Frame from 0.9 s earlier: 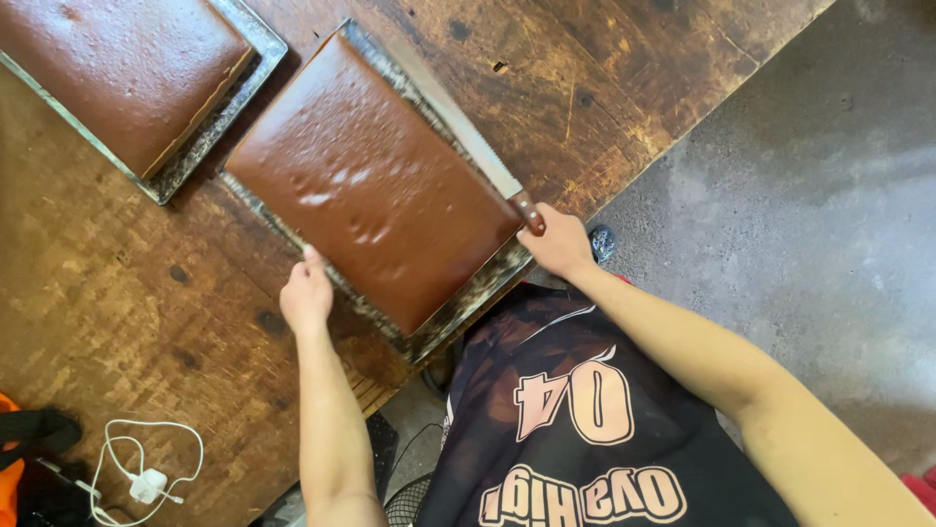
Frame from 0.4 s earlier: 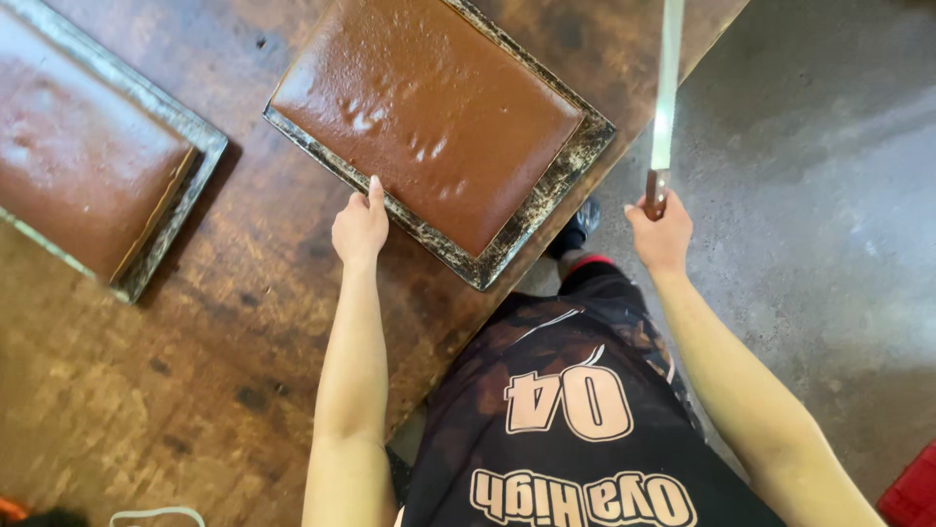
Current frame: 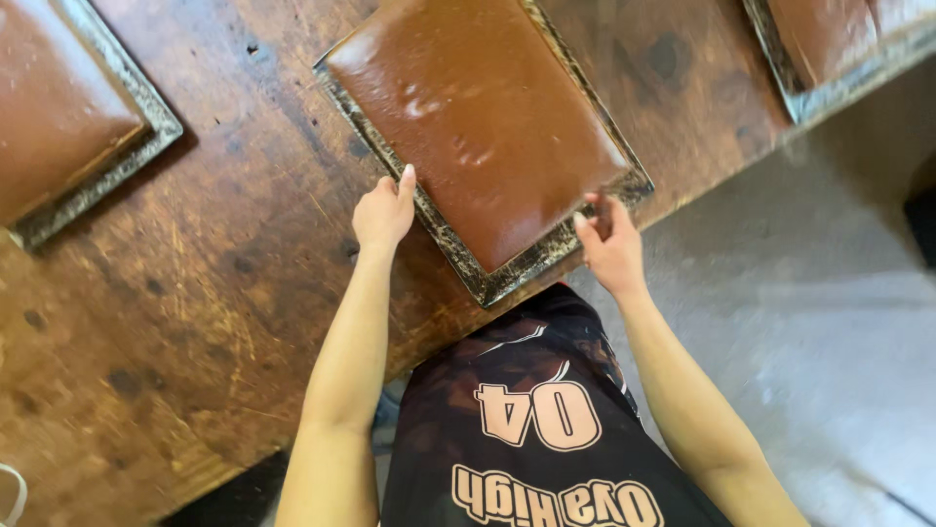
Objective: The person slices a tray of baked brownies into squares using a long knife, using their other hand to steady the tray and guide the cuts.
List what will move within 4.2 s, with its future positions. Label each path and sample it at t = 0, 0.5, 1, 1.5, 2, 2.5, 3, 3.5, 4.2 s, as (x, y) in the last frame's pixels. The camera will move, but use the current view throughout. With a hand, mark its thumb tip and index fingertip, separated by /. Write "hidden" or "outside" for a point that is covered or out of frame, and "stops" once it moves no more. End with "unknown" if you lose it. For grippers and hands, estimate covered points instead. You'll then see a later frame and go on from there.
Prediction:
metal tray with brownie slab: (480, 124) (495, 116) stops
long knife with wooden handle: (563, 124) (447, 101) (440, 88) (446, 94) (449, 80) (503, 48) (490, 61) (454, 97) (457, 99)
left hand: (409, 170)/(395, 198) (510, 272)/(439, 236) (516, 265)/(446, 236) (520, 261)/(448, 232) (522, 257)/(451, 227) stops
right hand: (582, 221)/(594, 204) (485, 126)/(468, 151) (481, 112)/(467, 140) (482, 117)/(472, 145) (489, 107)/(479, 135) (541, 75)/(528, 105) (525, 90)/(513, 119) (495, 125)/(486, 152) (493, 126)/(488, 153)

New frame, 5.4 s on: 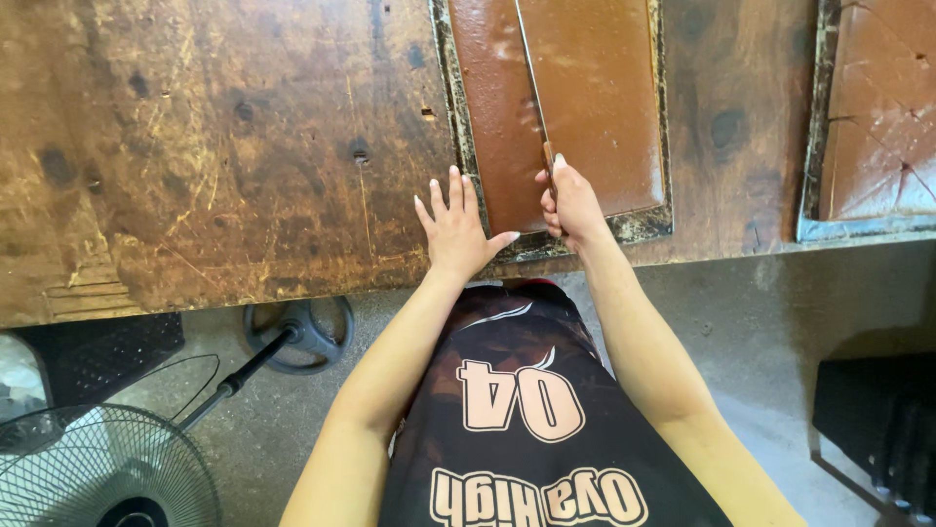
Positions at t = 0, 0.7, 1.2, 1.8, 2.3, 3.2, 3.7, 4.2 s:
long knife with wooden handle: (540, 111) (543, 184) (538, 179) (576, 350) (639, 112) (596, 56) stops
left hand: (515, 237)/(463, 176) (511, 236)/(459, 175) (510, 235)/(458, 174) (515, 232)/(464, 170) (512, 251)/(472, 181) (520, 248)/(502, 169) stops
right hand: (563, 164)/(542, 185) (563, 232)/(542, 246) (560, 232)/(540, 247) (614, 412)/(588, 420) (647, 160)/(617, 174) (610, 102)/(583, 123) (602, 93)/(577, 116) (602, 101)/(580, 123)

